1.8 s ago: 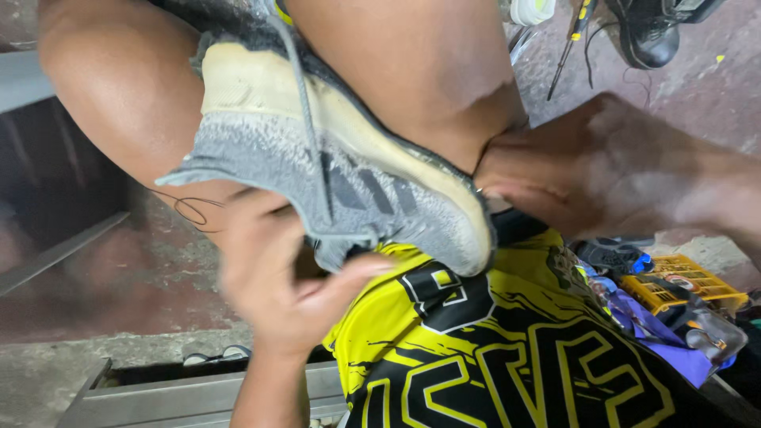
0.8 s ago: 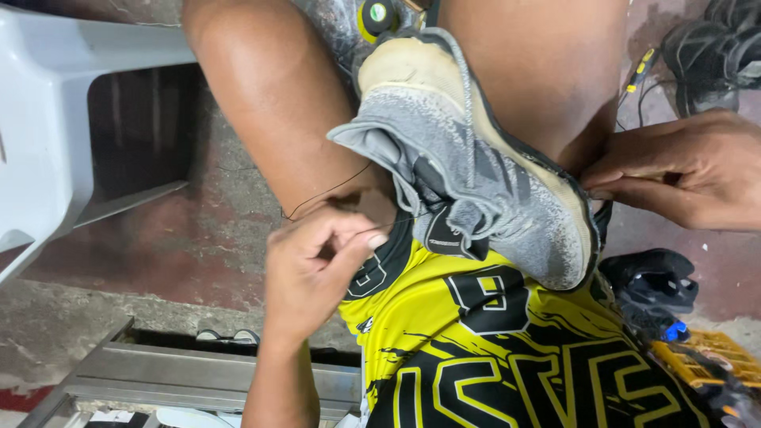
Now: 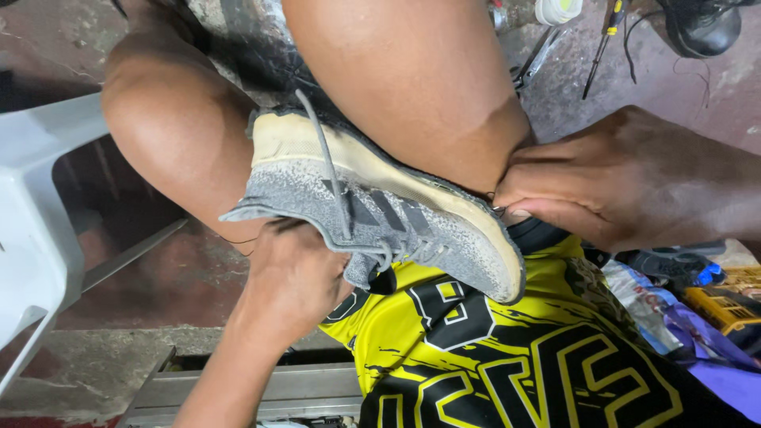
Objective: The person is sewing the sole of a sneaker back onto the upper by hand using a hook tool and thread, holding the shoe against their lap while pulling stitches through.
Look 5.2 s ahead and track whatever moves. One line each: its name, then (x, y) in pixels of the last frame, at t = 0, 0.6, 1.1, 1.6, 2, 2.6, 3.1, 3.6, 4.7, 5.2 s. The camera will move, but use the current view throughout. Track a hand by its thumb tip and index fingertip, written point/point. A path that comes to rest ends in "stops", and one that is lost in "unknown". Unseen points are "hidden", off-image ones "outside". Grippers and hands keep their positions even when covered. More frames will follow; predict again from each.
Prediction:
stitching hook awl: (499, 207) hidden hidden hidden hidden (492, 195) (490, 197) (492, 199) (543, 167) (535, 181)
black thread: (241, 243) (251, 237) (248, 239) (244, 243) (247, 241) (248, 232) (247, 232) (251, 227) (501, 187) (500, 211)
left hand: (348, 261)/(351, 245) (370, 233)/(384, 228) (370, 231)/(385, 224) (368, 231)/(383, 208) (366, 238)/(386, 216) (367, 235)/(380, 206) (365, 230)/(372, 211) (366, 230)/(374, 209) (330, 231)/(322, 213) (508, 184)/(500, 169)
right hand: (524, 217)/(511, 202) (504, 230)/(485, 215) (498, 240)/(469, 223) (483, 251)/(469, 225) (522, 235)/(499, 211) (507, 222)/(522, 183) (548, 195)/(513, 179) (528, 205)/(514, 192) (537, 187)/(589, 161) (524, 250)/(540, 231)

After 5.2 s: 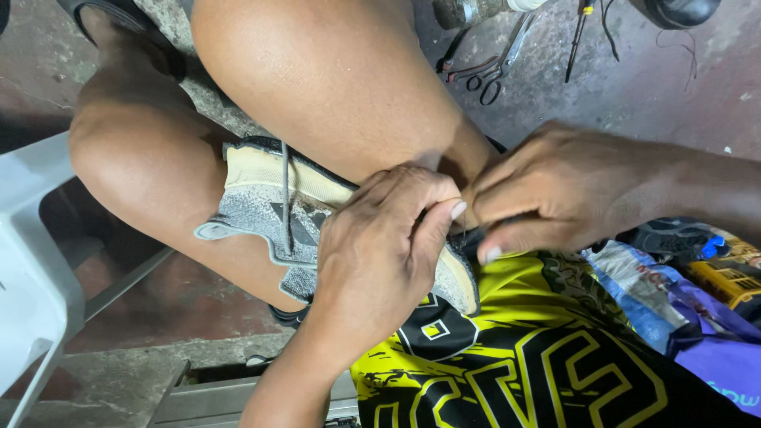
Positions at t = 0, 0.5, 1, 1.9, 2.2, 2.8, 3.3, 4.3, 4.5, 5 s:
gray sneaker with cream sole: (327, 224) (328, 216) (320, 214) (319, 221) (313, 223) (314, 219) (318, 218) (334, 228) (333, 229) (350, 219)
stitching hook awl: (501, 189) (496, 201) (491, 212) (487, 210) (485, 207) (488, 195) (561, 190) (534, 169) (490, 232) (484, 221)
black thread: (461, 226) (458, 224) (455, 223) (437, 217) (437, 213) (446, 217) (440, 241) (456, 176) (453, 180) (474, 171)
left hand: (460, 203)/(449, 189) (453, 226)/(464, 189) (444, 213)/(451, 186) (432, 227)/(426, 180) (439, 226)/(440, 194) (433, 213)/(433, 196) (432, 239)/(446, 168) (488, 255)/(426, 106) (487, 254)/(435, 109) (292, 262)/(298, 238)
right hand: (493, 260)/(511, 238) (486, 253)/(493, 247) (512, 231)/(516, 238) (508, 223)/(479, 247) (512, 225)/(478, 242) (506, 211)/(474, 211) (536, 225)/(526, 216) (564, 174)/(542, 144) (501, 228)/(476, 196) (451, 274)/(429, 198)

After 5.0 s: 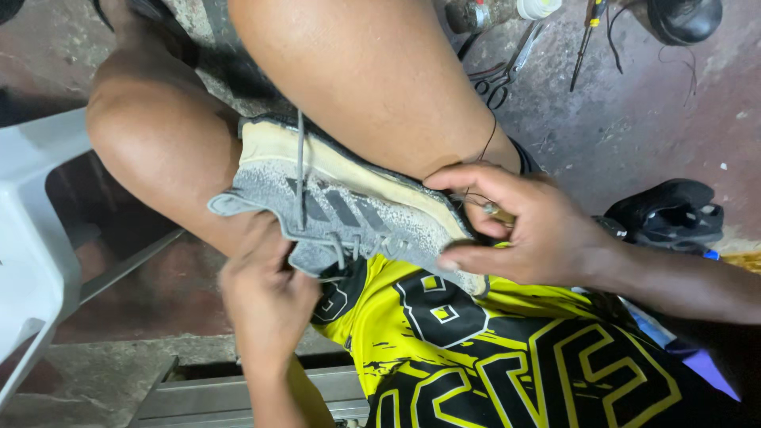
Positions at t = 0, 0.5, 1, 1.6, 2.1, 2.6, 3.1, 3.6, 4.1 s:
gray sneaker with cream sole: (359, 207) (368, 227) (353, 228) (351, 223) (354, 237) (362, 234) (357, 227) stops
stitching hook awl: (490, 209) (507, 217) (482, 209) (477, 203) (486, 226) (540, 212) (491, 208) (509, 182) (448, 169)
black thread: (487, 145) (499, 148) (469, 155) (495, 141) (227, 256) (251, 257) (250, 253) (490, 148) (490, 148)
left hand: (303, 244)/(310, 220) (347, 272)/(333, 269) (180, 320)/(218, 326) (194, 267)/(197, 285) (344, 278)/(343, 253) (348, 266)/(335, 237) (353, 266)/(346, 247) (355, 277)/(348, 241) (324, 282)/(335, 274)
right hand: (457, 261)/(437, 187) (471, 265)/(439, 209) (455, 268)/(433, 208) (446, 255)/(434, 202) (453, 267)/(434, 210) (516, 278)/(480, 171) (479, 258)/(459, 210) (510, 162)/(506, 187) (422, 194)/(450, 208)

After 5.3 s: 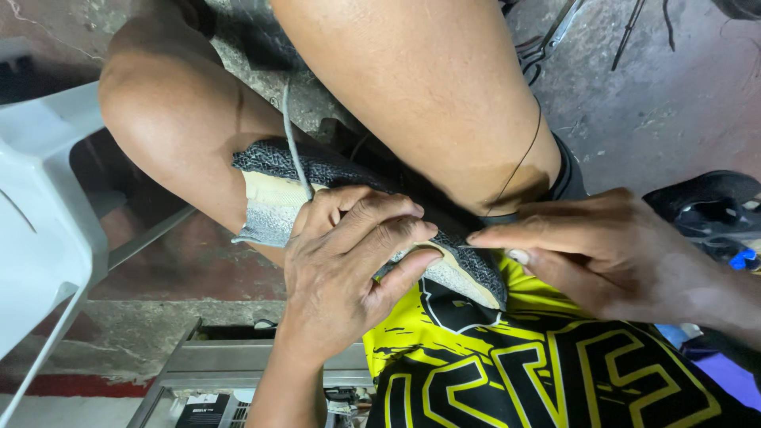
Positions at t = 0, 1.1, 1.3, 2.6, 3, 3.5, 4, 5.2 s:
gray sneaker with cream sole: (357, 226) (348, 222) (350, 222) (368, 222) (370, 199) (369, 200) (372, 202) (447, 162)
stitching hook awl: (511, 247) (488, 239) (487, 241) (524, 213) (520, 205) (491, 191) hidden (597, 140)
black thread: (521, 160) (521, 160) (521, 160) (521, 160) hidden hidden hidden (266, 235)
left hand: (434, 261)/(421, 225) (421, 269)/(408, 230) (424, 268)/(406, 230) (347, 274)/(303, 262) (395, 256)/(377, 241) (428, 254)/(394, 235) (426, 248)/(395, 228) (220, 251)/(218, 258)
right hand: (528, 255)/(482, 230) (524, 252)/(469, 231) (518, 247)/(463, 238) (531, 221)/(483, 209) (521, 213)/(481, 205) (535, 216)/(471, 201) (504, 239)/(455, 215) (569, 172)/(543, 166)

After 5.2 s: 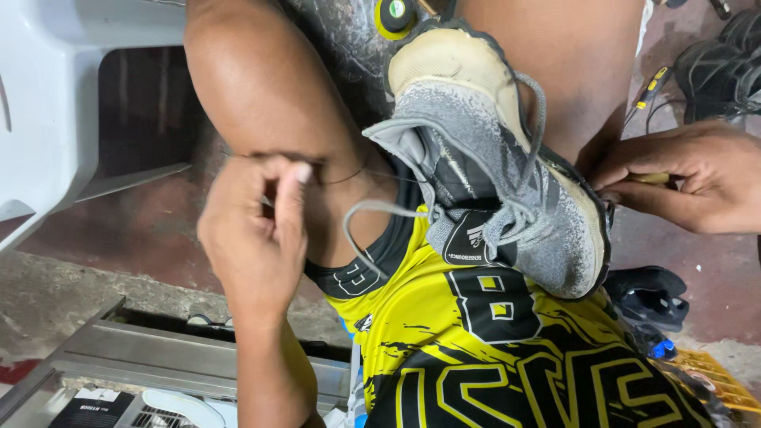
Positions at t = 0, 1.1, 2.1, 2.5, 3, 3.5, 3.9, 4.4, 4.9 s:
gray sneaker with cream sole: (499, 172) (472, 179) (461, 178) (450, 191) (430, 202) (422, 194) (419, 191) (427, 189) (429, 185)
stitching hook awl: (644, 178) (625, 191) (622, 192) (604, 199) hidden hidden hidden hidden hidden
black thread: (339, 178) (333, 183) (420, 221) hidden hidden hidden hidden hidden hidden
left hand: (308, 169)/(302, 177) (441, 209)/(440, 194) (407, 156)/(409, 156) (426, 221)/(430, 204) (423, 229)/(432, 211) (420, 224)/(427, 216) (414, 225)/(421, 219) (417, 224)/(431, 209) (410, 227)/(428, 211)
right hand: (613, 202)/(589, 193) (594, 217)/(575, 203) (594, 203)/(571, 196) (591, 206)/(577, 200) (582, 229)/(563, 210) (573, 246)/(553, 216) (567, 241)/(544, 212) (577, 220)/(551, 192) (606, 225)/(562, 197)

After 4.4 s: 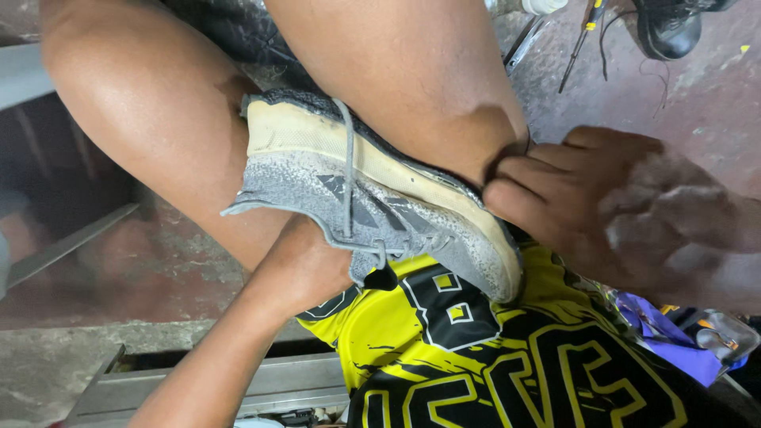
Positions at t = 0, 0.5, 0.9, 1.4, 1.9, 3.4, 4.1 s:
stitching hook awl: hidden hidden (531, 182) (597, 153) (600, 158) (608, 148) (535, 216)
black thread: hidden hidden (523, 168) (517, 184) (556, 171) (530, 159) (555, 148)
left hand: (373, 247)/(386, 226) (366, 253)/(383, 229) (371, 244)/(386, 218) (301, 251)/(300, 240) (560, 184)/(550, 168) (561, 249)/(558, 106) (567, 240)/(560, 82)
right hand: (532, 229)/(499, 204) (571, 211)/(521, 188) (547, 212)/(591, 151) (571, 185)/(642, 138) (562, 188)/(640, 153) (559, 160)/(562, 151) (546, 216)/(527, 182)

